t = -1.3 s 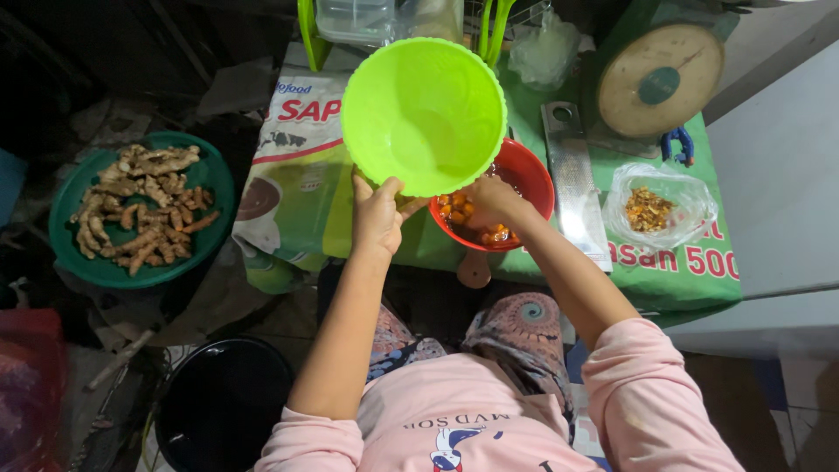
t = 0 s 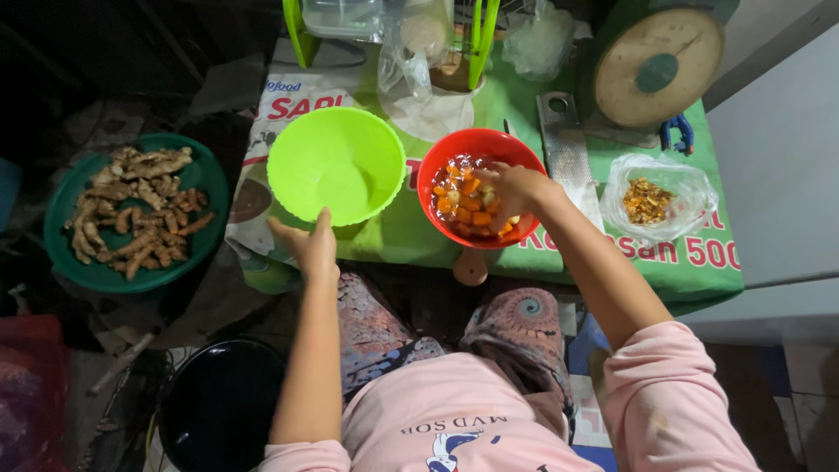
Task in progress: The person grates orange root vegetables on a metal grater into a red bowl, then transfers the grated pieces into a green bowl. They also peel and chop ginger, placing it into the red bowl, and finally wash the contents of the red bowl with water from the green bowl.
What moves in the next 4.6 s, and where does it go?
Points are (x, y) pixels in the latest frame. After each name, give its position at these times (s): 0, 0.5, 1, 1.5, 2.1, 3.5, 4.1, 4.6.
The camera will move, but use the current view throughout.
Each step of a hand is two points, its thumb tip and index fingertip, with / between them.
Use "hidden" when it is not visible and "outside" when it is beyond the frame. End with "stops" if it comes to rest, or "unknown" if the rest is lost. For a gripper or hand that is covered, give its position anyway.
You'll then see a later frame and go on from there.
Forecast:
left hand: (321, 210)/(257, 212) (452, 205)/(442, 190) (458, 217)/(462, 172) (463, 196)/(463, 165) (464, 223)/(461, 175) (474, 205)/(458, 172) (470, 219)/(457, 186) (478, 233)/(456, 177)
right hand: (500, 228)/(474, 170) (467, 225)/(457, 173) (496, 234)/(467, 164) (480, 209)/(475, 177) (486, 232)/(463, 167) (485, 193)/(474, 165) (486, 225)/(473, 183) (497, 232)/(463, 160)

